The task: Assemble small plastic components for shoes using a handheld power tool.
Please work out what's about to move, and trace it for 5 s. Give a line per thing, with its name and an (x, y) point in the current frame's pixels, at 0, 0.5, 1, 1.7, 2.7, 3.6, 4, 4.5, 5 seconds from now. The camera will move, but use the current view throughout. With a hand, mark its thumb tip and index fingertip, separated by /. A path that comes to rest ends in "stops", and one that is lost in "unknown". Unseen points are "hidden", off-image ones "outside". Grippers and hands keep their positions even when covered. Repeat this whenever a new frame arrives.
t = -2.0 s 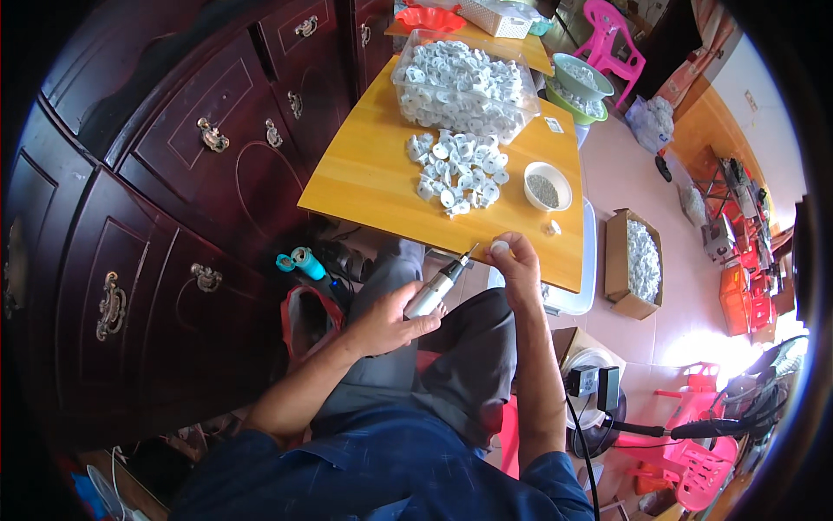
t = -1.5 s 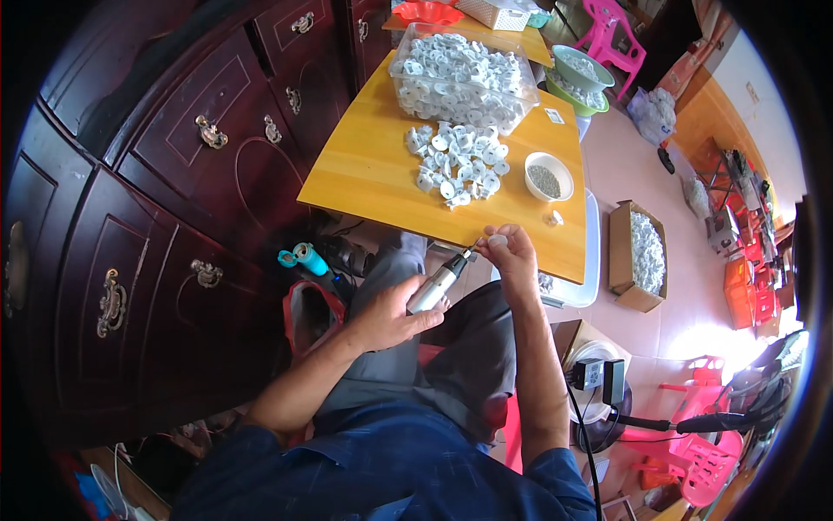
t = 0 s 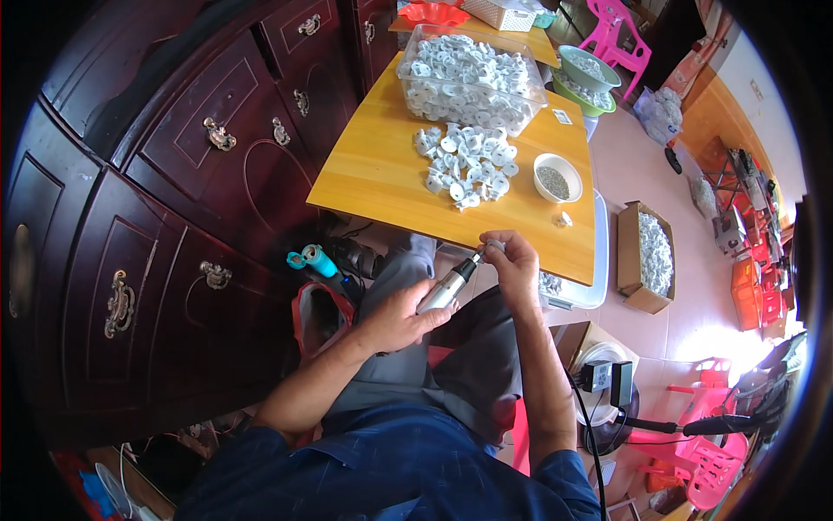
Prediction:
silver electric screwdriver: (448, 287) (448, 286) (451, 288) (444, 280) (445, 280) (446, 283) (446, 284) (440, 279) (426, 255)
small white plastic shoe part: (495, 246) (493, 248) (557, 226) (562, 218) stops
left hand: (450, 313)/(450, 306) (449, 310)/(452, 304) (454, 319)/(455, 289) (447, 315)/(447, 286) (451, 312)/(449, 287) (450, 317)/(449, 281) (450, 318)/(445, 288) (448, 313)/(444, 282) (435, 287)/(429, 265)
right hand: (487, 246)/(486, 235) (484, 247)/(484, 237) (554, 241)/(560, 217) (545, 182)/(547, 182) (497, 227)/(493, 223) (500, 230)/(498, 228) (495, 233)/(494, 230) (496, 224)/(487, 217) (464, 196)/(478, 195)

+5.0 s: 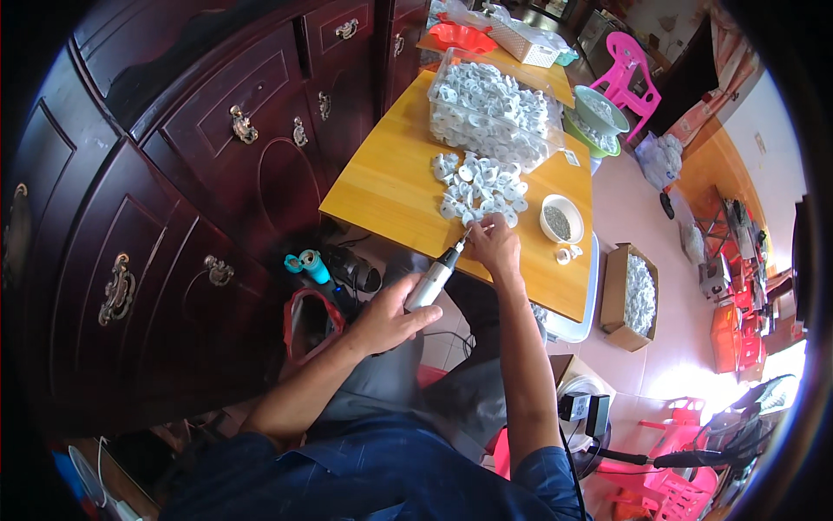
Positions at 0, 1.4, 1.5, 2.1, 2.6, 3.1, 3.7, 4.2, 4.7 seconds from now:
silver electric screwdriver: (433, 279) (441, 301) stops
small white plastic shoe part: (487, 227) (491, 263) (491, 263) (486, 265) (486, 265) (482, 266) (551, 252) stops
left hand: (440, 310)/(435, 288) (446, 332)/(437, 310) stops
right hand: (471, 224)/(483, 224) (488, 262)/(485, 254) (487, 262)/(485, 255) (483, 266)/(481, 257) (481, 270)/(482, 258) (478, 269)/(481, 255) (549, 247)/(549, 240) (549, 217)/(550, 216) (552, 212)/(554, 211)

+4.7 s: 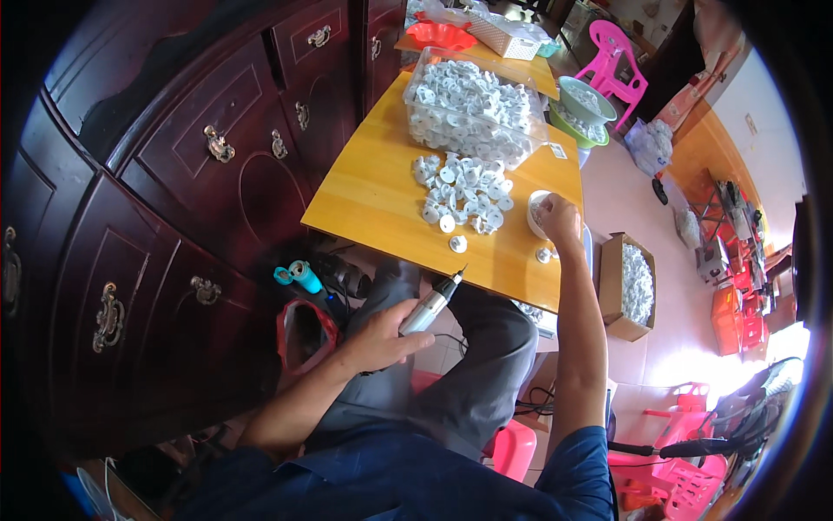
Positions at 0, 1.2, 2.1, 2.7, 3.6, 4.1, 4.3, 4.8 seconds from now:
small white plastic shoe part: (458, 244) (458, 244) (458, 244) (458, 244) (458, 244) (469, 246) (475, 256) (466, 260)
left hand: (433, 341)/(430, 314) (434, 342)/(431, 316) (434, 340)/(431, 312) (432, 338)/(429, 301) (427, 326)/(419, 294) stops
right hand: (541, 209)/(544, 208) (536, 208)/(544, 211) (543, 202)/(542, 201) (472, 251)/(470, 247) (470, 243)/(475, 234) (461, 247)/(467, 235) (472, 259)/(474, 249) (457, 265)/(458, 249)

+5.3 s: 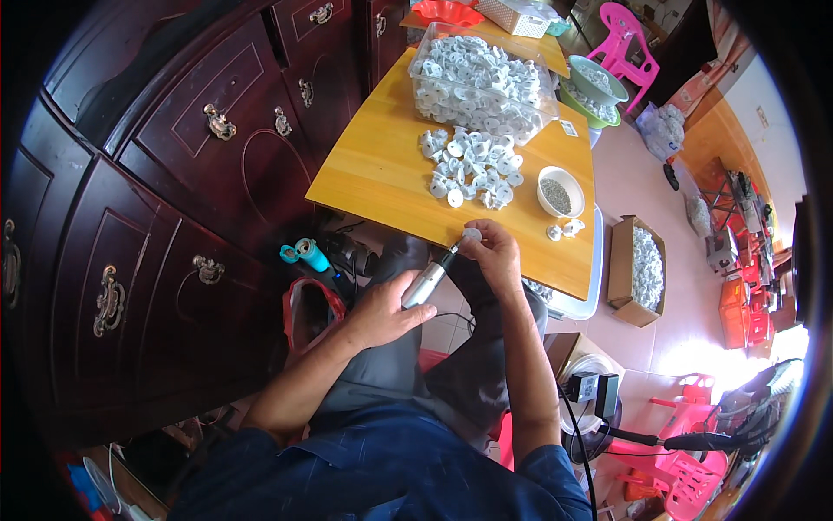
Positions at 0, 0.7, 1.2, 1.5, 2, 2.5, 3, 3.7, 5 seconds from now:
small white plastic shoe part: (471, 236) (471, 237) (469, 238) (488, 233) (549, 243) stops
right hand: (465, 238)/(466, 227) (465, 240)/(467, 230) (461, 242)/(463, 233) (483, 238)/(484, 227) (566, 194)/(563, 187) (548, 194)/(550, 192) (548, 185)/(549, 183) (516, 206)/(512, 201) (467, 230)/(465, 229)

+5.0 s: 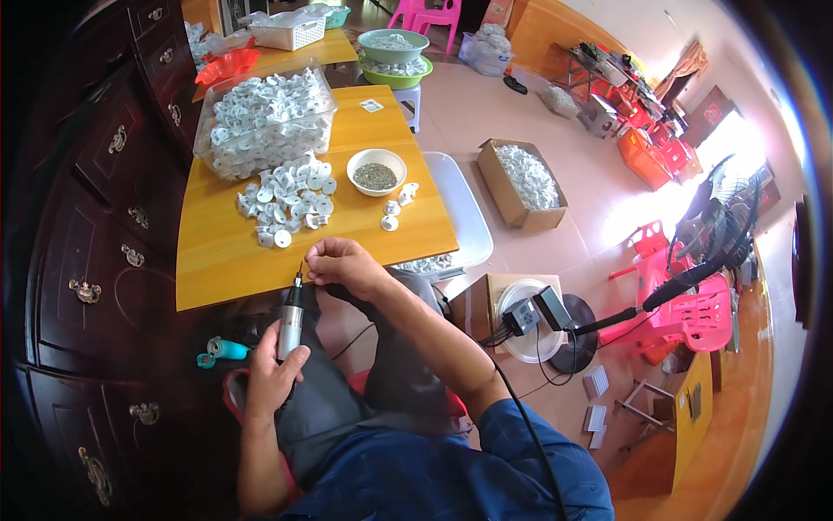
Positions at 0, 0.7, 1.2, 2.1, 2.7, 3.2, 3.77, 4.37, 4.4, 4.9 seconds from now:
silver electric screwdriver: (290, 326) (299, 326) (295, 320) (305, 315) stops
small white plastic shoe part: hidden hidden (319, 212) (357, 222) (349, 245) (331, 256) (329, 258) (328, 263) (328, 262) (394, 218)
left hand: (307, 349)/(294, 322) (315, 350)/(302, 322) (312, 344)/(300, 318) (322, 343)/(305, 312) (321, 343)/(308, 321) (325, 346)/(308, 317) (325, 346)/(307, 317) (317, 343)/(316, 324) stops
right hand: (309, 260)/(308, 258) (314, 258)/(316, 253) (324, 230)/(321, 223) (352, 229)/(350, 215) (342, 248)/(340, 242) (326, 259)/(320, 249) (326, 263)/(318, 252) (323, 267)/(317, 257) (323, 267)/(317, 257) (395, 223)/(386, 210)

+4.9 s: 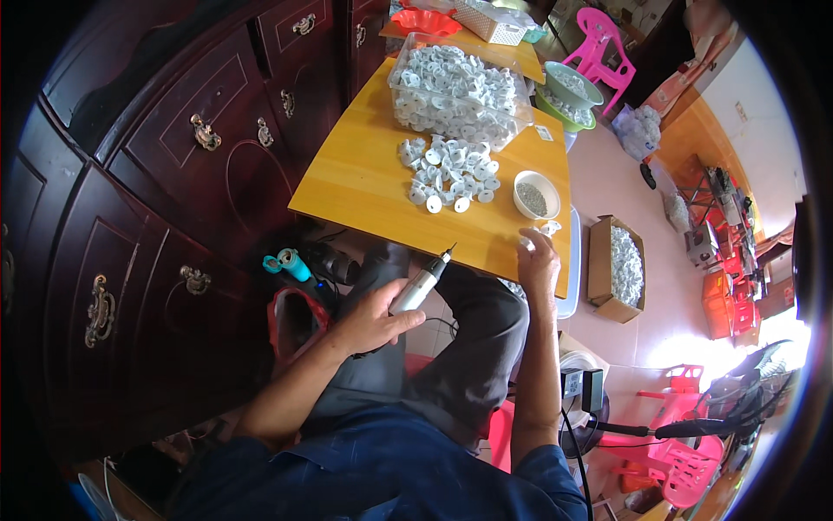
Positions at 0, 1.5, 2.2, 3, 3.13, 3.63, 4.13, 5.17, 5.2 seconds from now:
silver electric screwdriver: (419, 285) (409, 287) (410, 281) (408, 282) (409, 284) (405, 273) (403, 276) (409, 281) (409, 281)
small white plastic shoe part: (527, 242) hidden (540, 224) stops
small white plastic shoe part: hidden hidden hidden hidden hidden (490, 185) (482, 187) (484, 227) (483, 227)
left hand: (425, 317)/(421, 292) (417, 318)/(413, 291) (415, 312)/(411, 279) (415, 312)/(409, 276) (415, 312)/(410, 274) (415, 303)/(407, 269) (410, 307)/(405, 271) (417, 310)/(410, 277) (417, 310)/(411, 277)
right hand: (525, 246)/(524, 231) (527, 190)/(529, 186) (450, 219)/(450, 217) (450, 227)/(451, 224) (449, 229)/(449, 224) (471, 205)/(471, 200) (472, 197)/(483, 187) (473, 216)/(473, 211) (473, 216)/(472, 212)

